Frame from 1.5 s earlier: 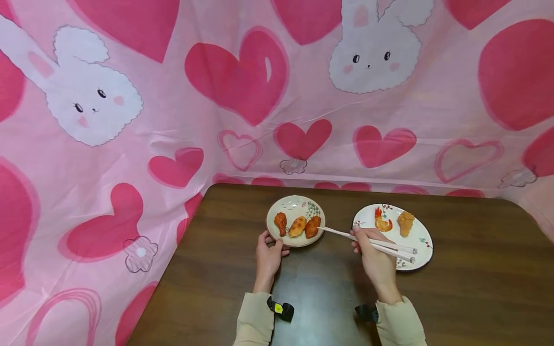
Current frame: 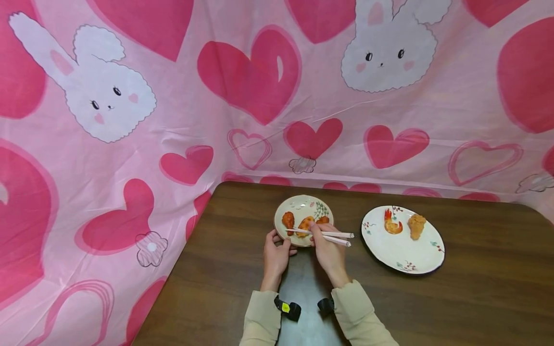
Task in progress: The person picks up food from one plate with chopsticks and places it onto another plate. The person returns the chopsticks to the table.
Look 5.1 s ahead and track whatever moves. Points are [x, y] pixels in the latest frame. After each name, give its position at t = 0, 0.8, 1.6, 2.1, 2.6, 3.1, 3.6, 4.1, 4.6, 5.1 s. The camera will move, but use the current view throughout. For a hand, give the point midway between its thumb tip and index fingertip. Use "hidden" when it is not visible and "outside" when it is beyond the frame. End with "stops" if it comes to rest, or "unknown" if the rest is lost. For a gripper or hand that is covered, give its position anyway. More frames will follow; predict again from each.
pair of pale pink chopsticks: [320, 235] [315, 244] [320, 245] [322, 245] [327, 244] [339, 245] [370, 246] [408, 250] [432, 253] [435, 253]
reddish-brown chicken drumstick: [288, 221] [288, 221] [291, 218] [293, 218] [295, 216] [305, 212] [333, 209] [363, 205] [384, 206] [388, 210]
right hand: [310, 226] [302, 236] [307, 237] [309, 237] [314, 237] [328, 236] [359, 237] [395, 236] [419, 235] [422, 236]

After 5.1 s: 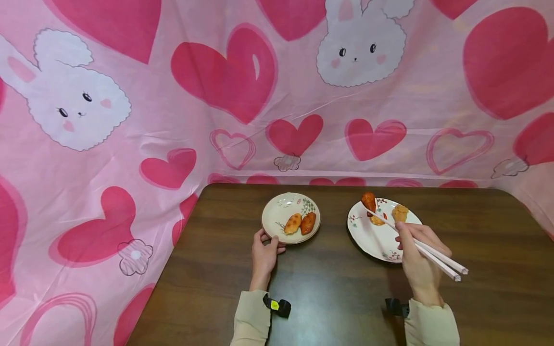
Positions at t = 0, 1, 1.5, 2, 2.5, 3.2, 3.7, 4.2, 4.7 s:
pair of pale pink chopsticks: [415, 241] [401, 242] [402, 243] [403, 242] [405, 241] [410, 241] [413, 240] [384, 243] [347, 235]
reddish-brown chicken drumstick: [369, 202] [361, 219] stops
right hand: [402, 226] [389, 231] [388, 233] [390, 233] [394, 230] [399, 229] [404, 227] [369, 235] [338, 228]

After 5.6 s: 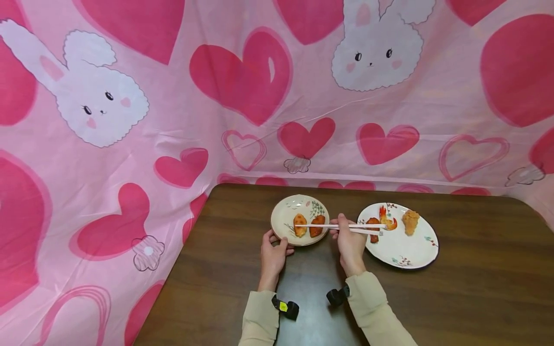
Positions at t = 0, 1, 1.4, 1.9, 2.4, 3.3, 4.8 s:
pair of pale pink chopsticks: [340, 227] [316, 233] [319, 233] [333, 226] [333, 229] [338, 234] [344, 240]
golden chicken wing: [300, 225] [293, 231] [292, 234] [295, 228] [295, 228] [297, 228] [300, 229]
right hand: [339, 219] [301, 232] [305, 230] [328, 216] [324, 221] [333, 227] [340, 230]

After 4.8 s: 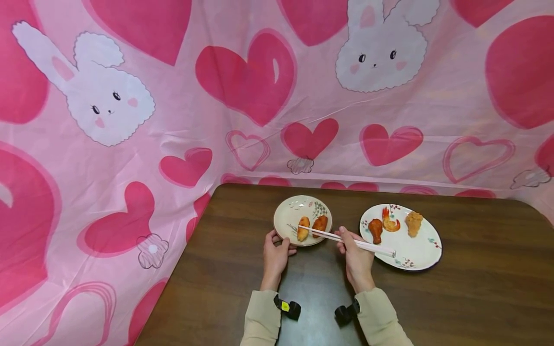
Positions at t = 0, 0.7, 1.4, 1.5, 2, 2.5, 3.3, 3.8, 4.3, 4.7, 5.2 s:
pair of pale pink chopsticks: [346, 240] [356, 239] [400, 236] [408, 238] [446, 245] [473, 252] [480, 256] [470, 259] [463, 259] [463, 259] [467, 260]
golden chicken wing: [303, 229] [310, 222] [343, 209] [349, 209] [379, 209] [400, 212] [405, 222] [398, 237] [395, 241] stops
right hand: [342, 231] [353, 228] [400, 227] [408, 227] [446, 232] [473, 236] [479, 241] [465, 246] [456, 246] stops

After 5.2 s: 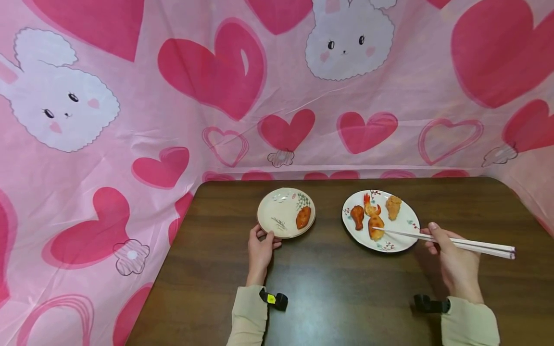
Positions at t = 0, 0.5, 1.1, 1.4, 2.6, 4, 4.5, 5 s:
pair of pale pink chopsticks: [441, 240] [446, 241] [447, 241] [451, 241] [393, 231] [343, 214] [328, 208] [309, 220]
reddish-brown chicken wing: [303, 217] [303, 217] [303, 217] [303, 217] [303, 217] [298, 217] [294, 218] [283, 224]
right hand: [433, 227] [436, 227] [437, 227] [440, 227] [385, 221] [341, 205] [323, 200] [296, 220]

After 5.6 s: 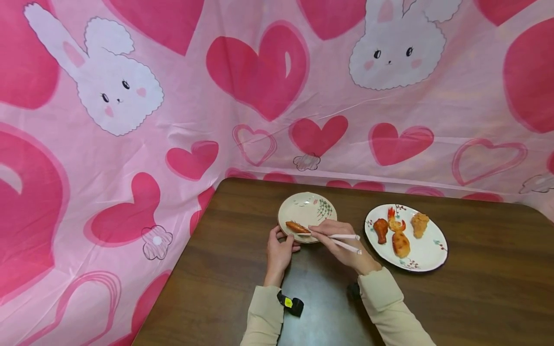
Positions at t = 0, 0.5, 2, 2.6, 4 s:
pair of pale pink chopsticks: [330, 238] [339, 231] [355, 240] [357, 241] [350, 232]
reddish-brown chicken wing: [298, 229] [304, 221] [313, 222] [315, 222] [301, 226]
right hand: [312, 232] [329, 222] [351, 229] [353, 230] [348, 219]

